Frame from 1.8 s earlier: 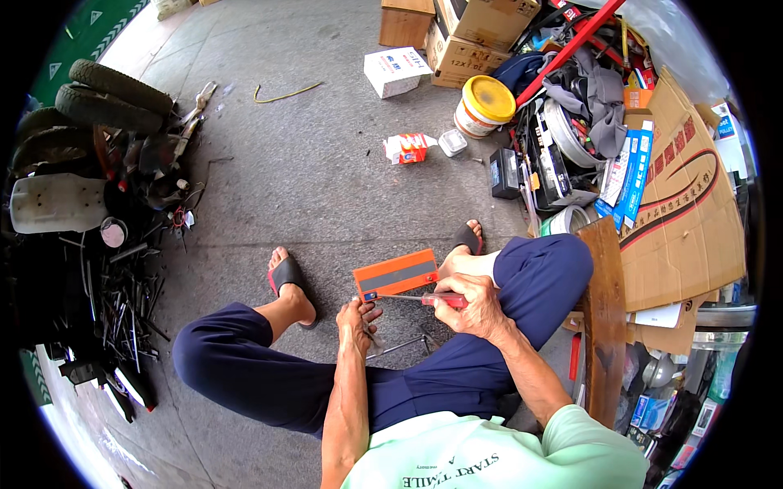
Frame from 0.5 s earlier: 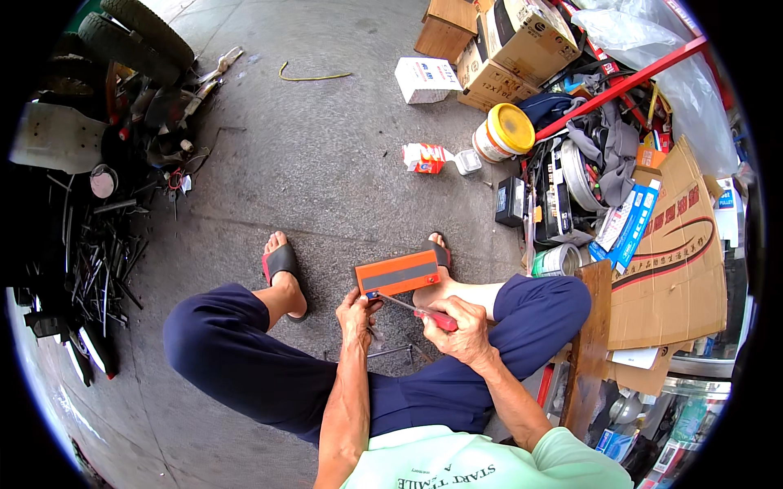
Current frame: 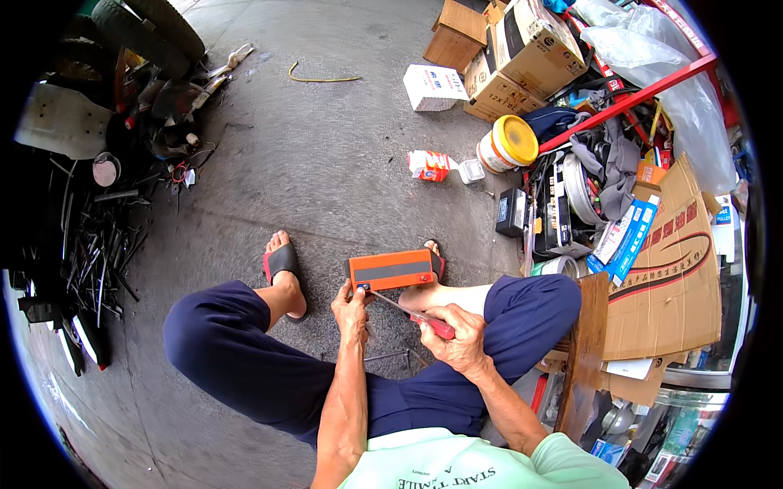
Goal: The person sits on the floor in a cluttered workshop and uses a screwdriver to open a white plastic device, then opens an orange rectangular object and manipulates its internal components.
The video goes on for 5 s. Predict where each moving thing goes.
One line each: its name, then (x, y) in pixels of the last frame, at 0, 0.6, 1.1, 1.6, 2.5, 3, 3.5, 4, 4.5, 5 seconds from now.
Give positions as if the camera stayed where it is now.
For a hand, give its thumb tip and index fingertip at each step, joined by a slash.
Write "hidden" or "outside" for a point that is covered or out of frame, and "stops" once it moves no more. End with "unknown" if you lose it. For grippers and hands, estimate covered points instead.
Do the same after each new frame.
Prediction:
red-handled screwdriver: (415, 315) (411, 301) (390, 293) hidden hidden (378, 290) (382, 288) (389, 273) (393, 248) (356, 256)
crumpled white tissue: hidden hidden hidden hidden hidden hidden (336, 284) (320, 221) (351, 240) (321, 243)
left hand: (360, 287)/(352, 278) (364, 292)/(350, 276) (366, 293)/(361, 279) (365, 292)/(362, 284) (369, 290)/(365, 282) (368, 289)/(365, 281) (317, 281)/(309, 252) (305, 212)/(299, 197) (337, 235)/(344, 223) (267, 226)/(346, 206)
right hand: (425, 324)/(433, 316) (423, 303)/(431, 298) (383, 304)/(409, 288) (389, 306)/(389, 292) (347, 305)/(366, 320) (395, 304)/(403, 291) (392, 287)/(400, 275) (392, 276)/(392, 260) (360, 233)/(358, 218) (331, 239)/(334, 224)

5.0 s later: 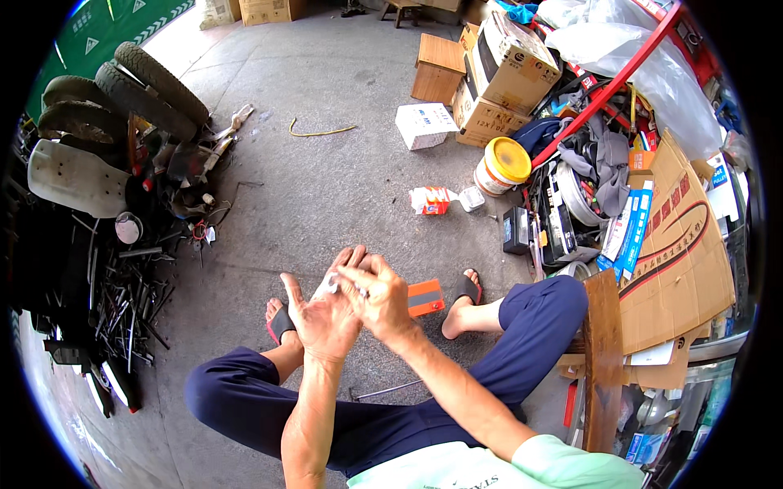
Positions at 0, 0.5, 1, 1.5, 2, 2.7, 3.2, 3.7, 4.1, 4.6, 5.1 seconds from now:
red-handled screwdriver: (363, 292) hidden hidden hidden hidden (404, 333) (432, 312) (414, 312) (412, 313) (416, 313) (392, 321)
crumpled white tissue: (332, 284) (311, 300) (314, 321) (338, 324) (337, 286) (341, 273) hidden hidden hidden hidden hidden
left hand: (283, 274)/(350, 249) (320, 277)/(357, 257) (269, 277)/(321, 242) (273, 280)/(324, 245) (330, 274)/(333, 269) (341, 272)/(341, 260) (329, 280)/(329, 297) (378, 326)/(378, 317) (381, 323)/(380, 318) (383, 321)/(380, 318) (387, 320)/(384, 318)
right hand: (339, 279)/(341, 267) (324, 300)/(324, 288) (324, 327)/(322, 309) (343, 327)/(341, 315) (365, 293)/(357, 292) (395, 284)/(374, 264) (450, 285)/(431, 282) (427, 294)/(412, 292) (422, 293)/(409, 291) (416, 318)/(427, 304) (396, 331)/(401, 315)

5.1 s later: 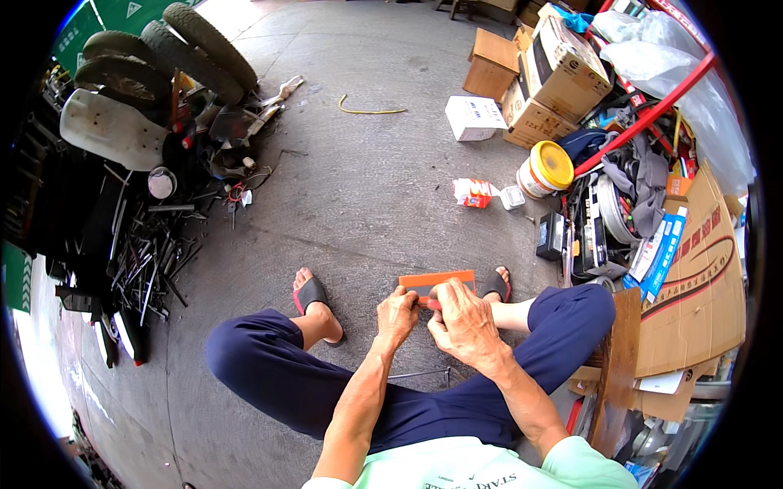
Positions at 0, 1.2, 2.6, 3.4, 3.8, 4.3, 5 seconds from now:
red-handled screwdriver: (429, 303) (440, 307) (444, 304) stops
left hand: (417, 305)/(414, 302) (416, 305)/(414, 300) (418, 305)/(414, 300) (414, 306)/(412, 298) (409, 306)/(409, 300) (397, 298)/(391, 296) (411, 306)/(409, 301)
right hand: (431, 314)/(439, 298) (439, 308)/(452, 298) (447, 316)/(459, 298) (449, 309)/(461, 296) (454, 313)/(463, 298) (459, 312)/(463, 297) (449, 312)/(455, 295)

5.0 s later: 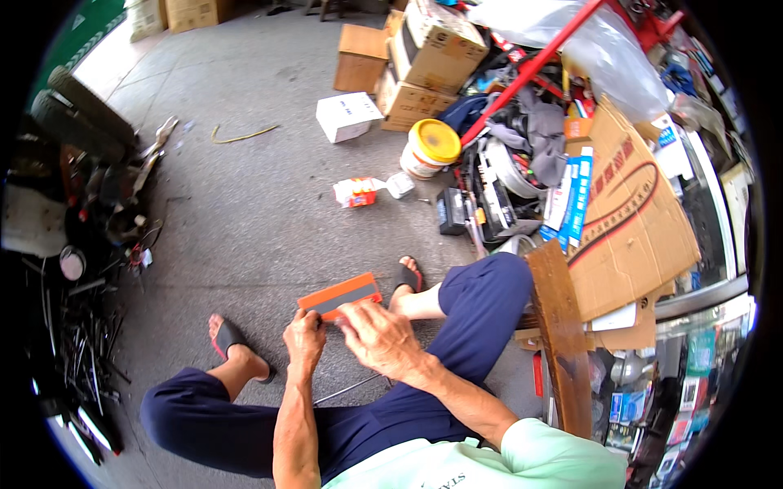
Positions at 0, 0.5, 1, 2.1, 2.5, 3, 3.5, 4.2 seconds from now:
red-handled screwdriver: (343, 319) (376, 309) (395, 321) (421, 304) (414, 302) (410, 305) (408, 299) (406, 299)
crumpled white tissue: hidden hidden hidden hidden (324, 352) hidden hidden (285, 327)
left hand: (322, 323)/(319, 320) (326, 315)/(322, 310) (325, 363)/(325, 362) (330, 357)/(327, 356) (327, 352)/(321, 352) (326, 353)/(321, 351) (328, 350)/(323, 345) (291, 321)/(290, 325)
right hand: (347, 326)/(347, 308) (395, 309)/(401, 295) (408, 314)/(411, 306) (445, 309)/(450, 294) (436, 312)/(440, 295) (435, 313)/(437, 296) (430, 304)/(433, 288) (422, 305)/(424, 292)

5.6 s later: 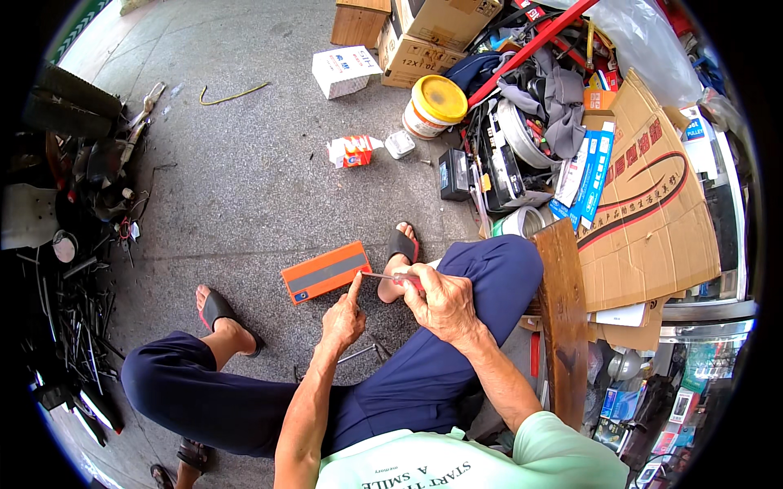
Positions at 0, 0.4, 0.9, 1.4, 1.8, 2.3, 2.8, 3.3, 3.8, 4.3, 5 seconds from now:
red-handled screwdriver: (399, 279) (389, 271) (399, 254) (400, 244) (385, 273) (385, 272) (385, 273) (386, 264) (385, 264) (380, 272) (389, 270)
left hand: (356, 315)/(356, 274) (359, 318)/(356, 278) (354, 317)/(357, 291) (357, 312)/(363, 275) (356, 317)/(359, 278) (363, 319)/(365, 305) (359, 324)/(360, 320) (180, 283)/(169, 253) (175, 284)/(164, 250) (167, 297)/(153, 264) (171, 295)/(158, 263)
right hand: (407, 284)/(413, 270) (385, 273)/(402, 267) (395, 246)/(412, 243) (397, 237)/(412, 234) (393, 279)/(400, 270) (395, 270)/(402, 264) (393, 266)/(399, 261) (394, 267)/(402, 253) (394, 271)/(397, 251) (394, 276)/(397, 256) (401, 272)/(407, 255)

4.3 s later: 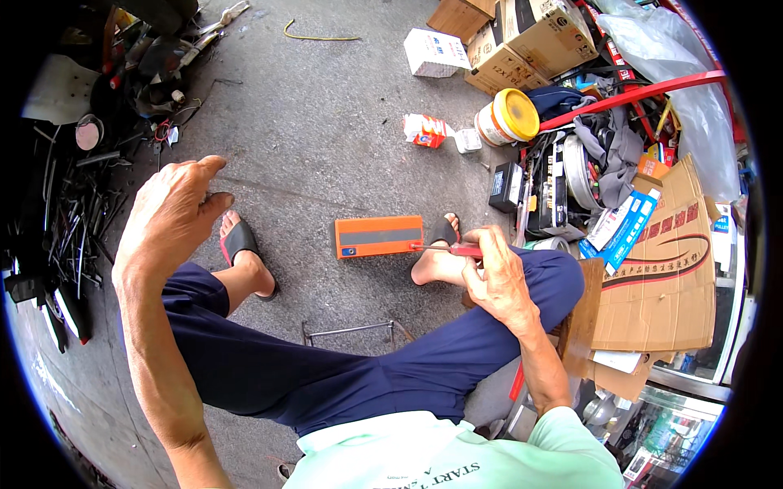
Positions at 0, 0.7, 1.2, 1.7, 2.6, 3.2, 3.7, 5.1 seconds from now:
red-handled screwdriver: (453, 249) (459, 250) (461, 250) (459, 253) (461, 253) (457, 254) (460, 255) (471, 250)
left hand: (223, 205)/(217, 163) (228, 204)/(223, 164) (230, 207)/(228, 166) (228, 208)/(232, 168) (235, 217)/(239, 174) (238, 216)/(239, 172) (244, 214)/(241, 184) (304, 172)/(302, 141)
right hand: (464, 257)/(474, 239) (470, 255)/(481, 241) (462, 260)/(472, 244) (461, 259)/(473, 245) (462, 253)/(475, 246) (465, 260)/(477, 253) (467, 260)/(480, 247) (485, 259)/(495, 245)

